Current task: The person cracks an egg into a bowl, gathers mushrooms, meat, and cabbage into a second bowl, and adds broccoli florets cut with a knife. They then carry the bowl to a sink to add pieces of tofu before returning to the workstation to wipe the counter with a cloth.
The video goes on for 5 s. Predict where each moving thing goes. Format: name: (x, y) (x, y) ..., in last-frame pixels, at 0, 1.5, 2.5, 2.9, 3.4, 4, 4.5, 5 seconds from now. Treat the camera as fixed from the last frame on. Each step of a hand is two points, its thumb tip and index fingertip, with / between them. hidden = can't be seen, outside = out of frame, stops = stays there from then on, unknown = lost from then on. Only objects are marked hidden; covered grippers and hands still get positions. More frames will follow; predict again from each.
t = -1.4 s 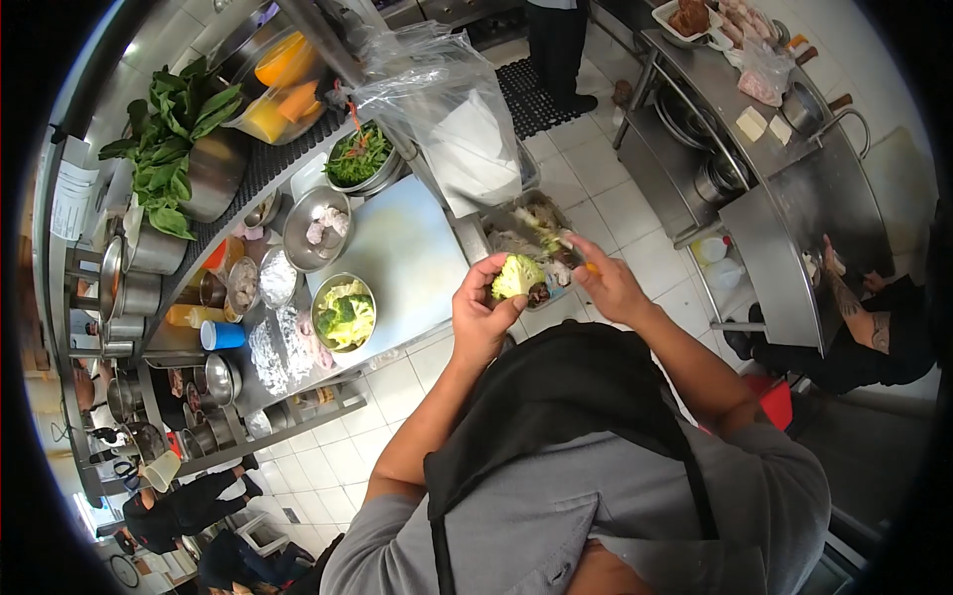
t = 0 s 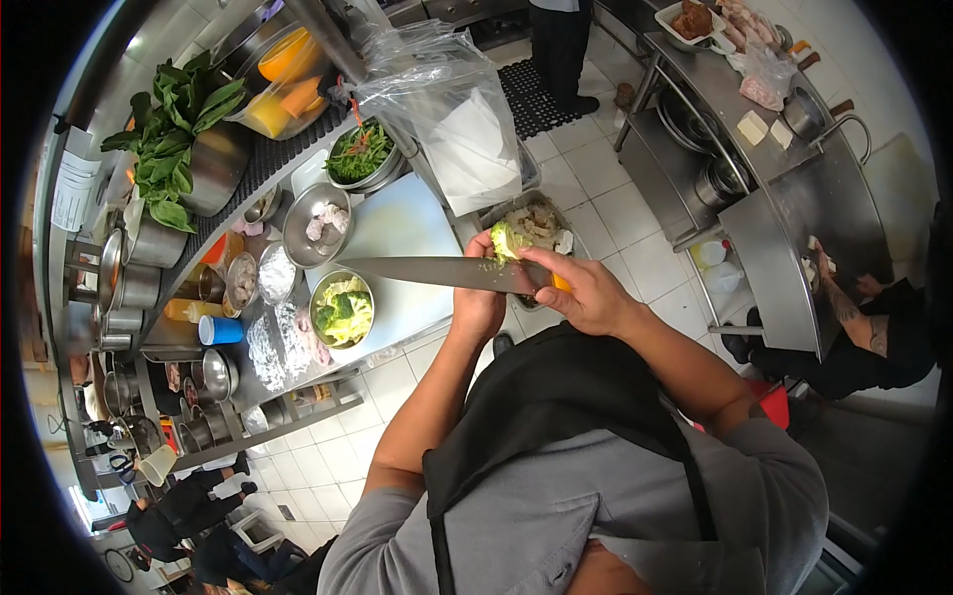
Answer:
chef's knife with orange handle: (469, 274) (507, 216) (545, 257) (561, 261) (563, 269) (497, 213) (476, 248) (535, 189)
broccoli floret: hidden hidden hidden hidden hidden (480, 245) (521, 229) (503, 247)
left hand: (509, 262)/(502, 232) (496, 273)/(502, 241) (386, 278)/(367, 257) (536, 279)/(539, 229) (348, 305)/(350, 278) (472, 248)/(480, 215) (517, 252)/(514, 220) (493, 252)/(496, 222)
right hand: (538, 297)/(526, 251) (561, 259)/(561, 219) (579, 274)/(594, 242) (567, 275)/(581, 238) (596, 285)/(611, 260) (555, 262)/(562, 223) (546, 281)/(548, 222) (580, 238)/(585, 203)

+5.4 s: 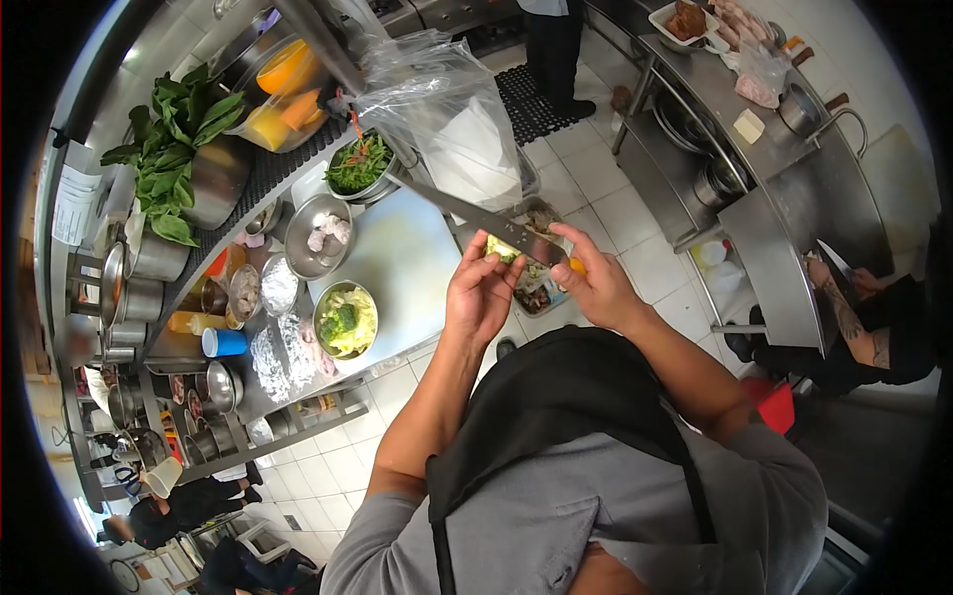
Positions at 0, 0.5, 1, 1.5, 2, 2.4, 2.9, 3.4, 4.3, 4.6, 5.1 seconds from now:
chef's knife with orange handle: (499, 228) (469, 270) (472, 273) (469, 281) (474, 283) (494, 270) (555, 235) (499, 226) (461, 296) (463, 301) (504, 236)
broccoli floret: (503, 247) (517, 241) (516, 242) (515, 246) (507, 252) (503, 251) (493, 271) (508, 268) (498, 261) (499, 265) (503, 281)
left hand: (492, 253)/(490, 225) (506, 259)/(499, 225) (503, 260)/(501, 233) (497, 258)/(498, 235) (495, 269)/(490, 239) (492, 276)/(486, 248) (476, 270)/(485, 253) (492, 258)/(507, 244) (505, 283)/(488, 250) (508, 286)/(490, 253) (504, 293)/(496, 264)
right hand: (555, 270)/(559, 228) (537, 298)/(538, 242) (538, 298)/(535, 246) (540, 302)/(533, 250) (545, 304)/(534, 251) (554, 292)/(546, 245) (592, 270)/(593, 246) (560, 272)/(554, 237) (536, 316)/(525, 261) (537, 319)/(524, 266) (559, 275)/(554, 232)

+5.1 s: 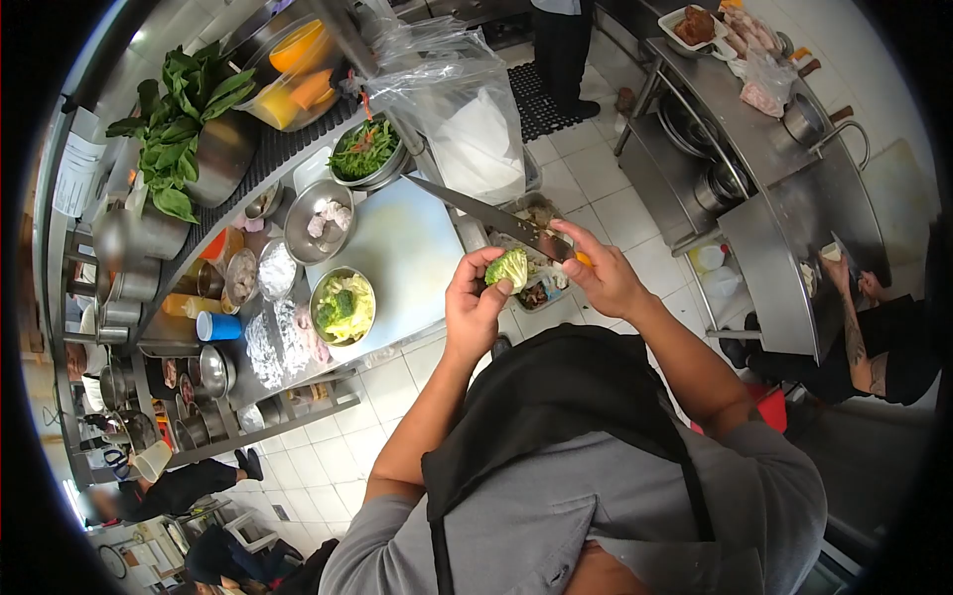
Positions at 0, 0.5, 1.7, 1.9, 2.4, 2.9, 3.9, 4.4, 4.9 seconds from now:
chef's knife with orange handle: (509, 225) (561, 232) (553, 246) (549, 245) (430, 255) (450, 263) (524, 248) (524, 252) (539, 264)
broccoli floret: (506, 269) (315, 316) hidden hidden hidden hidden hidden hidden hidden
broccoli floret: hidden hidden (301, 308) (308, 304) (467, 238) (489, 238) (354, 296) hidden hidden
left hand: (507, 281)/(500, 251) (321, 315)/(309, 312) (293, 316)/(287, 298) (296, 314)/(295, 292) (465, 262)/(449, 234) (490, 258)/(471, 231) (350, 301)/(347, 281) (332, 285)/(331, 288) (363, 300)/(361, 285)
right hand: (563, 265)/(558, 223) (595, 270)/(595, 251) (586, 281)/(586, 265) (581, 280)/(581, 263) (506, 283)/(503, 233) (517, 286)/(512, 236) (569, 277)/(563, 258) (565, 283)/(562, 267) (553, 301)/(562, 271)

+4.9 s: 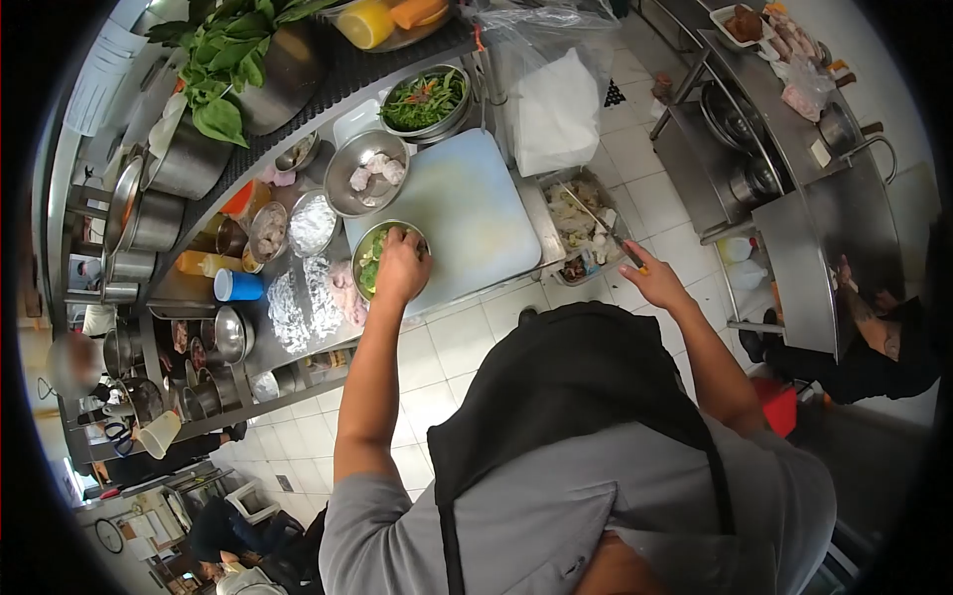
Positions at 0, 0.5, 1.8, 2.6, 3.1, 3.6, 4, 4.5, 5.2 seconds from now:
chef's knife with orange handle: (608, 231) (588, 243) (610, 250) (614, 246) (649, 270) (646, 271) (647, 276) (683, 322) (579, 252)
pink cloth: (345, 293) (345, 293) (345, 293) (345, 293) (329, 282) (397, 370) (530, 346) (638, 304) (378, 353)
left hand: (420, 255)/(418, 240) (390, 249)/(391, 239) (393, 255)/(402, 239) (417, 239)/(415, 233) (349, 290)/(341, 279) (372, 364)/(382, 359) (498, 338)/(524, 320) (627, 278)/(624, 278) (356, 346)/(361, 338)
right hand: (621, 269)/(628, 240) (604, 276)/(618, 250) (620, 286)/(630, 271) (626, 292)/(637, 276) (658, 309)/(675, 297) (663, 310)/(680, 291) (675, 323)/(685, 300) (705, 351)/(712, 333) (629, 289)/(628, 268)

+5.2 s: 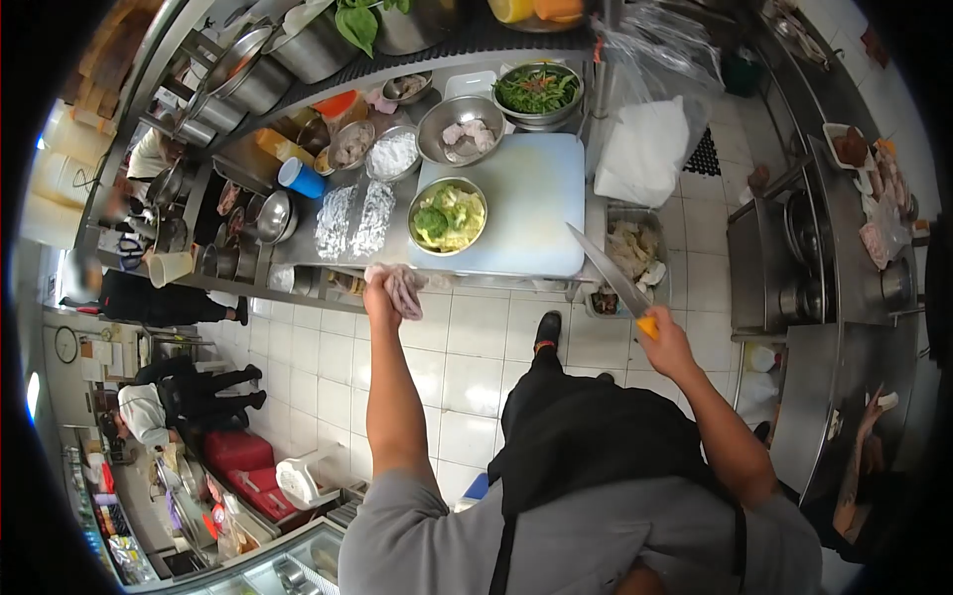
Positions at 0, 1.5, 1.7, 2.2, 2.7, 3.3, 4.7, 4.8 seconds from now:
chef's knife with orange handle: (615, 278) (535, 181) stops
steel bowl of cabbage and broccoli: (448, 216) (486, 221) (492, 224) (522, 237) (692, 262) (791, 265) (809, 285) (813, 287)
pink cloth: (399, 289) (387, 233) stops
left hand: (383, 273)/(391, 268) (445, 240)/(440, 243) (453, 237)/(455, 233) (488, 224)/(489, 235) (686, 269)/(685, 263) (800, 269)/(794, 262) (813, 285)/(810, 278) (816, 288)/(814, 282)
right hand: (645, 333)/(652, 312) (505, 214)/(507, 201) (532, 218)/(538, 214) (706, 320)/(710, 311) (767, 361)/(764, 355) (841, 405)/(841, 401) (827, 394)/(833, 392) (830, 393)/(834, 391)

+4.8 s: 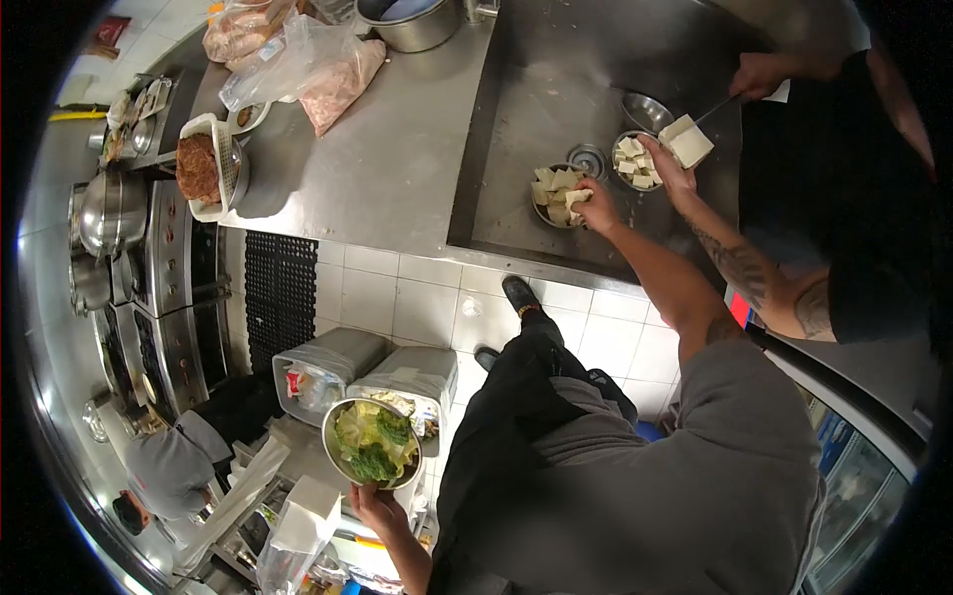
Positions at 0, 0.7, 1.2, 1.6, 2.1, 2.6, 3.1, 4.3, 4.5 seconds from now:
chef's knife with orange handle: (341, 536) (341, 536) (341, 536) (341, 536) (341, 536) (341, 536) (341, 536) (347, 535) (382, 531)
steel bowl of cabbage and broccoli: (372, 443) (379, 481) (409, 577) outside (328, 592) (309, 574) (294, 558) stops
pink cloth: (382, 584) (382, 584) (382, 584) (382, 584) (382, 584) (382, 584) (376, 582) (385, 578) (397, 562)
white tofu pieces: (578, 196) (362, 516) (400, 582) outside hidden hidden hidden (299, 583) (299, 583)
left hand: (370, 482)/(364, 471) (393, 502)/(394, 505) (430, 585)/(433, 588) outside (303, 563)/(298, 565) (300, 565)/(294, 566) (387, 580)/(378, 579) (375, 566)/(368, 565) (395, 563)/(385, 560)
right hand: (574, 207)/(575, 189) (373, 518)/(348, 513) (376, 561)/(368, 558) (382, 542)/(373, 534) (372, 582)/(369, 577) (389, 587)/(385, 581) (391, 577)/(384, 571) (382, 555)/(376, 544) (428, 555)/(419, 545)

